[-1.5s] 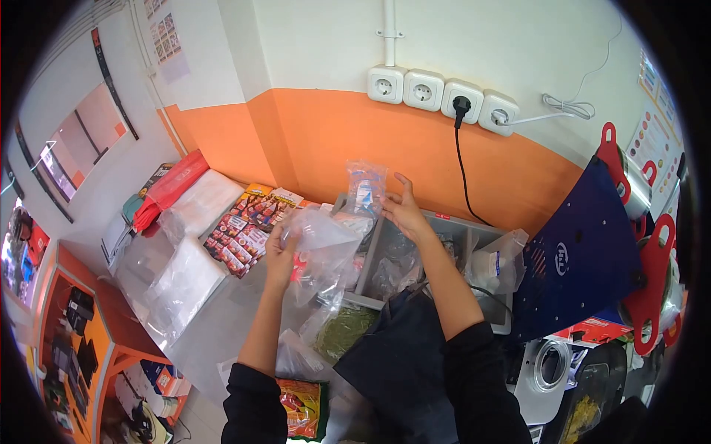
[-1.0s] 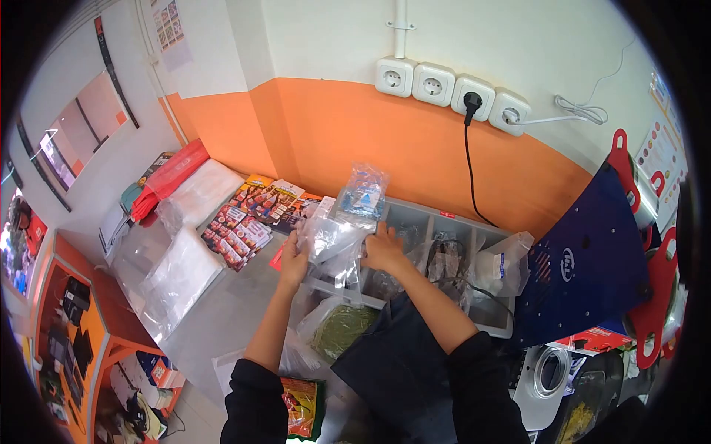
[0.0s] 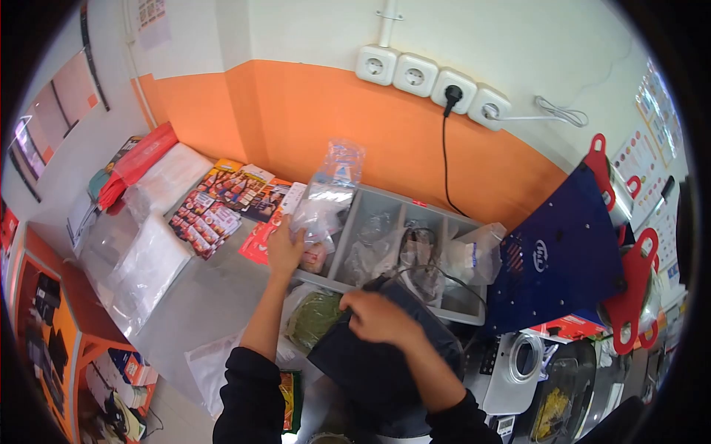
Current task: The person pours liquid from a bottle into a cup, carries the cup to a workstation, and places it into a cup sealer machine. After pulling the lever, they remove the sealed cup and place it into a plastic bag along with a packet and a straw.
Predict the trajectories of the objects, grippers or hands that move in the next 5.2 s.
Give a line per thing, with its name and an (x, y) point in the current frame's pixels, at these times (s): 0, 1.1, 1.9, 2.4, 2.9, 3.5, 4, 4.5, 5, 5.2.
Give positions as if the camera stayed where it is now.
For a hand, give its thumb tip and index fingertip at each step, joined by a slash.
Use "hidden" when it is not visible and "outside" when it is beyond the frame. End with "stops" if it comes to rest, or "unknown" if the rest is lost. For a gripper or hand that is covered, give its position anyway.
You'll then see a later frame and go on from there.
bundle of clear plastic bags: (319, 219) (315, 230) (313, 220) (313, 226) (322, 225) (332, 223) (329, 222) (322, 235) stops
long clear plastic bag: hidden hidden hidden hidden hidden (326, 239) (446, 167) (489, 330) (378, 371) (359, 372)
dark navy fabric bag: (383, 361) (414, 377) (421, 374) stops
left hand: (302, 229)/(289, 213) (299, 229)/(290, 213) (293, 228)/(284, 212) (292, 224)/(291, 218) (326, 233)/(302, 217) (310, 231)/(312, 220) (318, 234)/(302, 206) (342, 404)/(376, 359) (305, 399)/(319, 388) (308, 395)/(309, 385)
right hand: (355, 317)/(346, 301) (432, 343)/(429, 333) (325, 233)/(338, 226) (348, 236)/(338, 227) (332, 226)/(331, 229) (348, 230)/(350, 229) (545, 141)/(524, 133) (620, 266)/(600, 253) (471, 351)/(460, 338) (407, 388)/(425, 381)

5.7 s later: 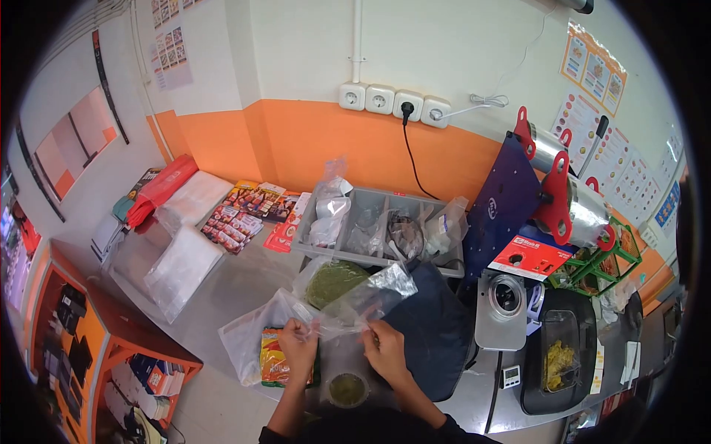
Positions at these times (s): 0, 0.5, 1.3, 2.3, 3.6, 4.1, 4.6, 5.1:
long clear plastic bag: (361, 303) (360, 326) (315, 358) (343, 337) (295, 345) (347, 391) (377, 385) (365, 383)
sealed cup of green drink: (347, 388) (347, 388) (347, 388) hidden (371, 402) (412, 369) (386, 372) (369, 364)
left hand: (321, 331)/(312, 335) (317, 343)/(310, 337) (290, 374)/(293, 353) (342, 402)/(344, 391) (319, 389)/(304, 387) (370, 411)/(377, 381) (397, 405)/(366, 357) (380, 401)/(350, 367)
right hand: (365, 327)/(364, 323) (366, 335)/(372, 326) (357, 404)/(364, 371) (314, 322)/(319, 291) (363, 408)/(391, 386) (397, 385)/(425, 361) (384, 387)/(399, 355) (359, 378)/(383, 347)

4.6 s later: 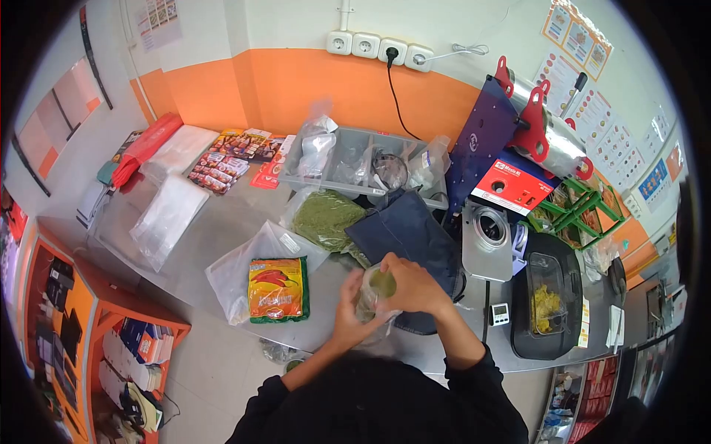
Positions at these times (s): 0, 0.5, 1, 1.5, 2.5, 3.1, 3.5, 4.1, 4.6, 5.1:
long clear plastic bag: (370, 302) (357, 304) (343, 305) (337, 307) (343, 296) (336, 295) (329, 295) (359, 290) (361, 292) (354, 273)
sealed cup of green drink: (378, 287) (360, 281) (343, 298) (339, 306) (343, 297) hidden hidden (351, 304) (332, 320) (374, 252)
left hand: (393, 322)/(357, 274) (373, 324)/(340, 288) (362, 322)/(345, 290) (350, 329)/(334, 290) (333, 309)/(313, 302) (326, 297)/(318, 302) (360, 309)/(353, 289) (341, 311)/(338, 293) (327, 321)/(327, 303) (372, 258)/(363, 254)
right hand: (378, 302)/(391, 268) (351, 294)/(374, 262) (332, 309)/(351, 279) (355, 311)/(359, 265) (378, 293)/(375, 289) (330, 317)/(333, 296) (330, 334)/(326, 322) (395, 289)/(394, 279) (444, 275)/(445, 270) (334, 325)/(339, 318)

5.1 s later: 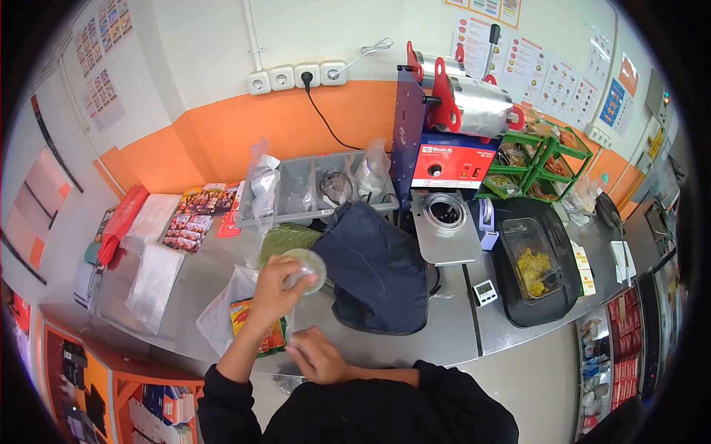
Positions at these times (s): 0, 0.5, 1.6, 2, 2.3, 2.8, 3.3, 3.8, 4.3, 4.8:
long clear plastic bag: (295, 294) (309, 332) (305, 341) (307, 342) (324, 342) (279, 322) (281, 309) (283, 296) (276, 304) (276, 304)
sealed cup of green drink: (304, 272) (299, 321) (312, 344) (321, 339) (327, 348) (313, 333) (309, 329) stops
thin wrapped straw: hidden hidden hidden hidden hidden hidden hidden hidden (324, 188) (325, 156)
small white plastic wrapper: hidden hidden hidden hidden hidden hidden hidden hidden (320, 180) (330, 145)
left hand: (310, 277)/(301, 275) (302, 334)/(302, 330) (305, 339)/(309, 332) (310, 335)/(305, 316) (315, 345)/(317, 328) (311, 320)/(313, 305) (298, 291)/(299, 282) (281, 292)/(280, 283) (172, 276)/(160, 261) (322, 152)/(328, 149)
right hand: (291, 344)/(291, 337) (341, 334)/(341, 328) (313, 334)/(307, 320) (354, 175)/(352, 172) (377, 167)/(379, 165) (372, 164)/(376, 157) (366, 147)/(371, 144) (351, 152)/(353, 145) (319, 185)/(325, 182) (332, 145)/(331, 142)

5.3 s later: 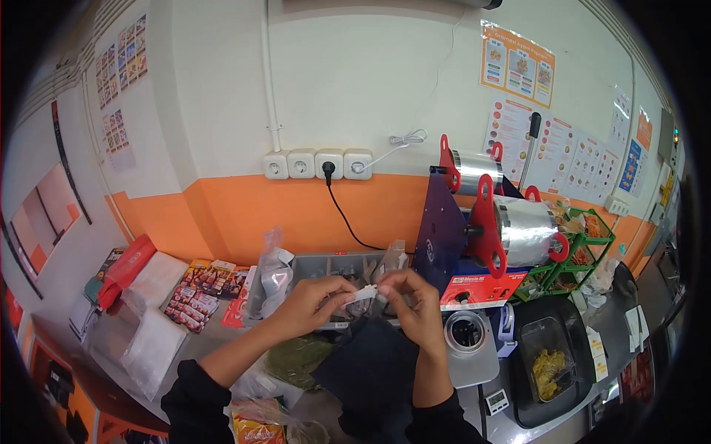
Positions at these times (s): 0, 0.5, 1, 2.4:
long clear plastic bag: (283, 420) (283, 420) (283, 420) (303, 402)
thin wrapped straw: (367, 293) (469, 339) (379, 410) (311, 435)
small white plastic wrapper: (362, 294) (384, 289) hidden hidden
left hand: (349, 296)/(354, 294) (388, 299)/(383, 291) (155, 403)/(167, 404) (308, 424)/(293, 414)
right hand: (388, 287)/(389, 285) (481, 329)/(485, 330) (389, 415)/(386, 407) (316, 442)/(310, 439)

